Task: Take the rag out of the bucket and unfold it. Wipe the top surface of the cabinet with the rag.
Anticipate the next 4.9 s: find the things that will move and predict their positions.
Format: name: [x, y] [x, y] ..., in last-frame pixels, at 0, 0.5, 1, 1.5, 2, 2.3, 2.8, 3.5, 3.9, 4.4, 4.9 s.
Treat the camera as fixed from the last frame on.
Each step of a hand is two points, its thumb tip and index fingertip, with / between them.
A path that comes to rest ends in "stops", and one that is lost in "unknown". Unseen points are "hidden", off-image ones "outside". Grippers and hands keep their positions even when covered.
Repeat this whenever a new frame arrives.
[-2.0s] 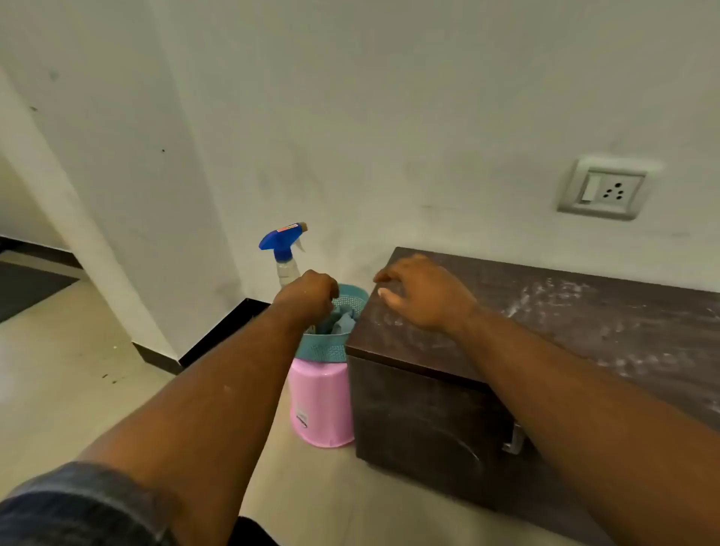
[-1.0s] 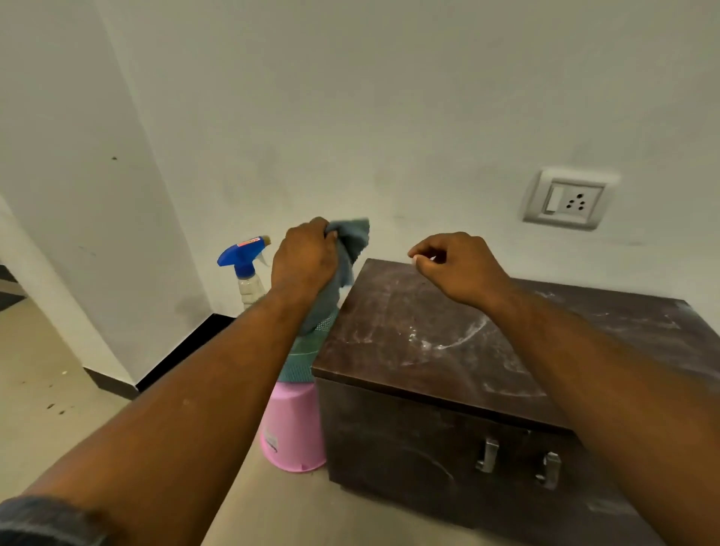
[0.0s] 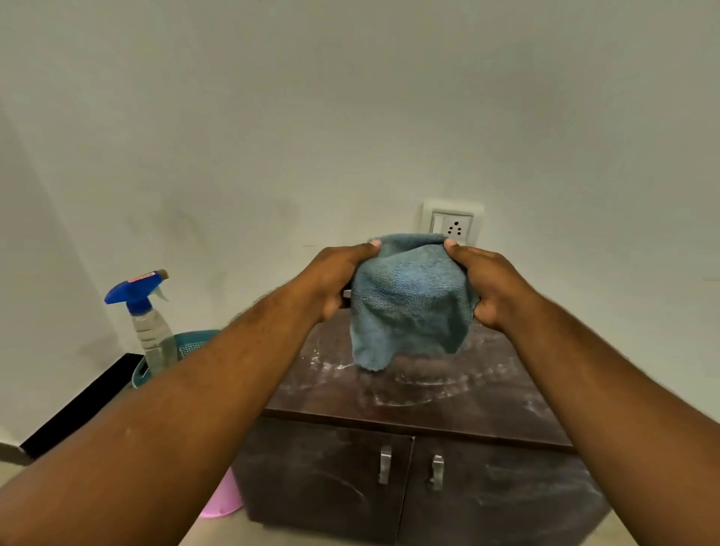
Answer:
light blue rag: [409, 296] [351, 324] [352, 320] [327, 314] [300, 279] [311, 323] [295, 302] [301, 324] [273, 321] [251, 340] [260, 338]
left hand: [381, 243]/[385, 256] [353, 242]/[365, 257] [316, 259]/[331, 268] [304, 274]/[300, 277] [262, 291]/[274, 281] [239, 312]/[248, 307] [223, 309]/[239, 304] [223, 309]/[236, 303] [227, 302]/[239, 297] [221, 305]/[233, 299] [228, 319]/[238, 316]
right hand: [441, 243]/[434, 250] [364, 274]/[354, 276] [374, 255]/[366, 275] [348, 263]/[354, 273] [304, 269]/[303, 267] [291, 302]/[297, 298] [255, 318]/[260, 302] [266, 312]/[267, 309] [244, 307]/[261, 323] [231, 360]/[224, 357] [261, 348]/[256, 342]

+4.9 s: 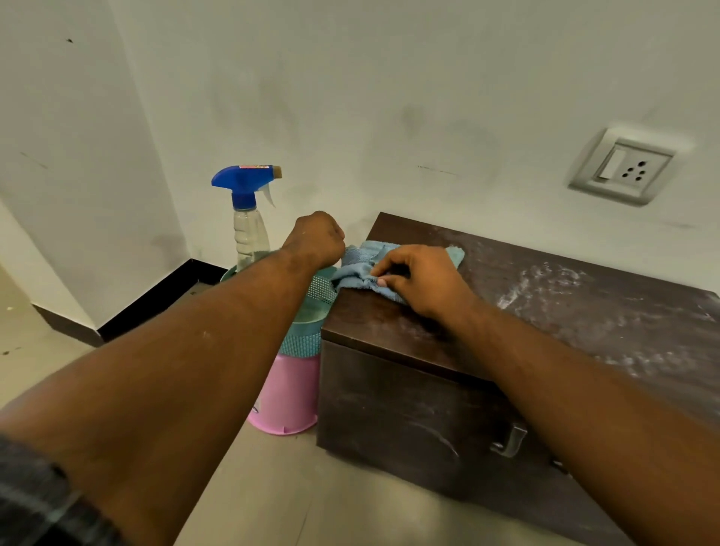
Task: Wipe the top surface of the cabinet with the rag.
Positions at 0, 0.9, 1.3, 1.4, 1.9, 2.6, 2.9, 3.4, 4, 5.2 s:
light blue rag: [382, 268] [391, 304] [415, 297] [417, 299] [430, 310] [533, 347] [502, 344] [545, 354] [646, 378] [553, 334]
left hand: [331, 239]/[339, 238] [336, 269]/[345, 265] [340, 273]/[339, 268] [338, 272]/[336, 269] [334, 253]/[335, 246] [401, 221]/[395, 221] [398, 225]/[390, 224] [454, 231]/[444, 232] [443, 233]/[438, 235] [399, 231]/[399, 227]
right hand: [380, 279]/[373, 271] [404, 353]/[391, 342] [352, 341]/[344, 337] [358, 345]/[348, 340] [352, 341]/[339, 312] [539, 409]/[531, 394] [399, 362]/[398, 346] [540, 413]/[530, 390] [599, 423]/[580, 400] [501, 359]/[477, 338]

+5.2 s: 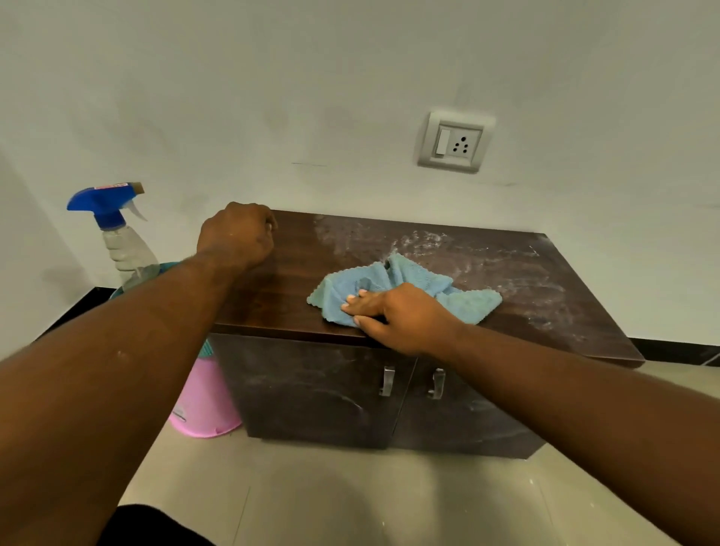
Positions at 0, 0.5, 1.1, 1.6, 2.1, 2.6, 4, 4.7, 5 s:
light blue rag: [396, 288] [330, 236] [363, 284] [535, 302] [420, 283] [516, 302] [508, 316] [556, 291] [519, 245]
left hand: [264, 224]/[268, 222] [254, 232]/[257, 227] [296, 219]/[298, 215] [305, 231]/[311, 223] [337, 234]/[342, 223] [354, 234]/[358, 227] [345, 238]/[349, 228] [341, 241]/[348, 240] [327, 230]/[332, 225]
right hand: [358, 316]/[342, 304] [285, 251]/[279, 239] [354, 317]/[342, 307] [549, 322]/[533, 321] [368, 296]/[352, 295] [525, 324]/[512, 321] [536, 342]/[528, 329] [579, 285]/[559, 288] [540, 237]/[531, 229]

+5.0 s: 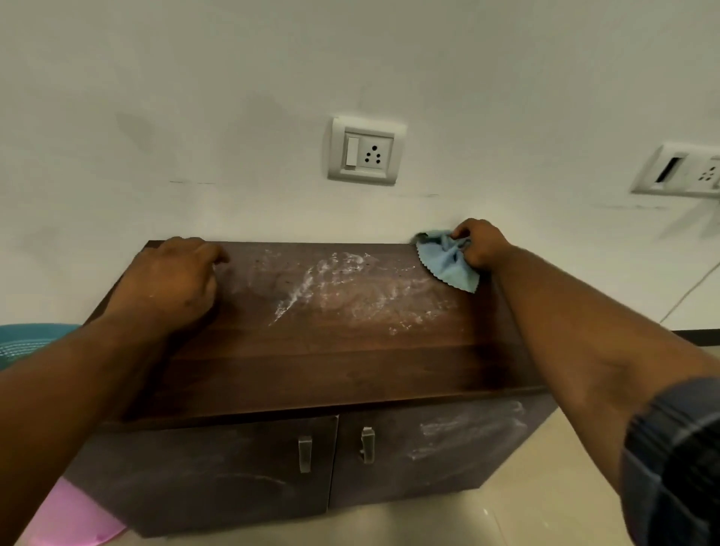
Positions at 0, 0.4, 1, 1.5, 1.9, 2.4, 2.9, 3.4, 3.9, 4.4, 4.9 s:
light blue rag: [447, 258] [437, 258] [486, 332] [378, 363] [508, 355] [481, 386] [435, 357] [461, 276] [362, 250] [430, 257] [362, 250]
left hand: [212, 266]/[221, 257] [168, 266]/[180, 255] [164, 273]/[178, 260] [207, 272]/[225, 261] [234, 274]/[255, 278] [221, 275]/[243, 276] [222, 265]/[247, 269] [210, 247]/[238, 247] [175, 245]/[206, 233] [156, 251]/[186, 241] [146, 253]/[168, 245]
right hand: [466, 249]/[456, 240] [455, 245]/[453, 252] [509, 333]/[497, 320] [390, 355]/[377, 336] [523, 349]/[511, 340] [499, 380]/[488, 372] [455, 356]/[443, 352] [471, 269]/[471, 254] [369, 244]/[366, 238] [446, 251]/[437, 249] [361, 245]/[366, 244]

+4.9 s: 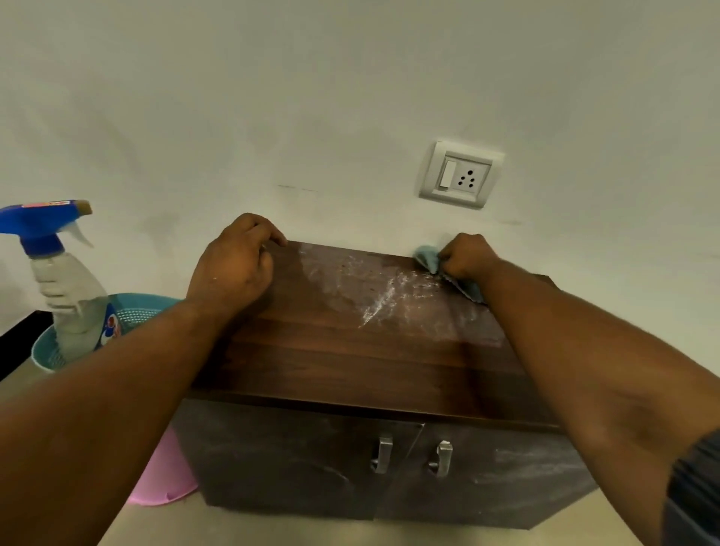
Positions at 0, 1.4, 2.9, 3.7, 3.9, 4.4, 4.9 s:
light blue rag: [441, 268] [388, 263] [333, 307] [300, 276] [371, 304] [354, 303] [310, 288]
left hand: [264, 248]/[281, 242] [244, 260]/[262, 250] [324, 307]/[324, 279] [278, 281]/[274, 262] [345, 299]/[358, 281] [323, 299]/[332, 288] [276, 290]/[285, 281]
right hand: [441, 264]/[444, 263] [400, 259]/[394, 255] [370, 274]/[339, 272] [517, 263]/[493, 264] [518, 258]/[493, 259] [507, 258]/[482, 259] [500, 256]/[475, 257]

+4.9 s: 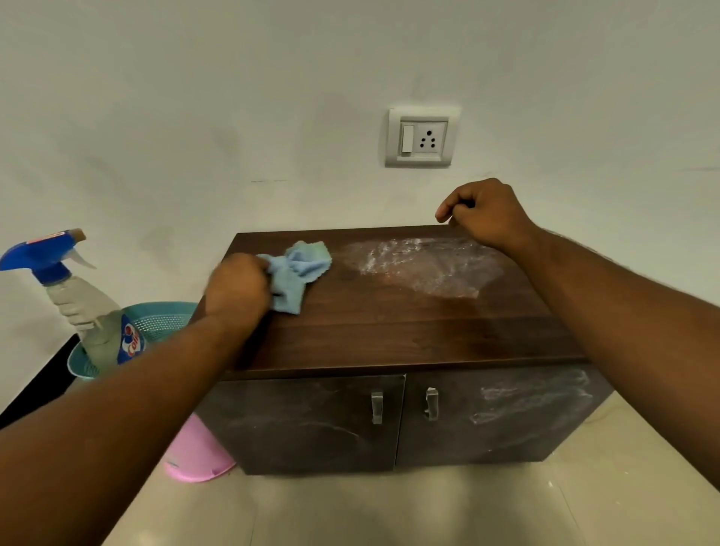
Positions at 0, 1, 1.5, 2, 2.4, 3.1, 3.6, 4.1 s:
light blue rag: [292, 271] [353, 295] [390, 313] [372, 345] [503, 264] [448, 235] [468, 240] [471, 270]
left hand: [261, 278]/[269, 269] [314, 293]/[334, 273] [356, 303]/[377, 291] [269, 255]/[283, 241] [290, 258]/[307, 241] [259, 260]/[284, 244] [252, 266]/[281, 252] [277, 261]/[299, 256]
right hand: [464, 210]/[439, 215] [483, 203]/[456, 207] [456, 219]/[433, 226] [363, 326]/[349, 312] [514, 254]/[509, 248] [444, 239]/[453, 237] [492, 244]/[483, 233] [477, 260]/[471, 250]

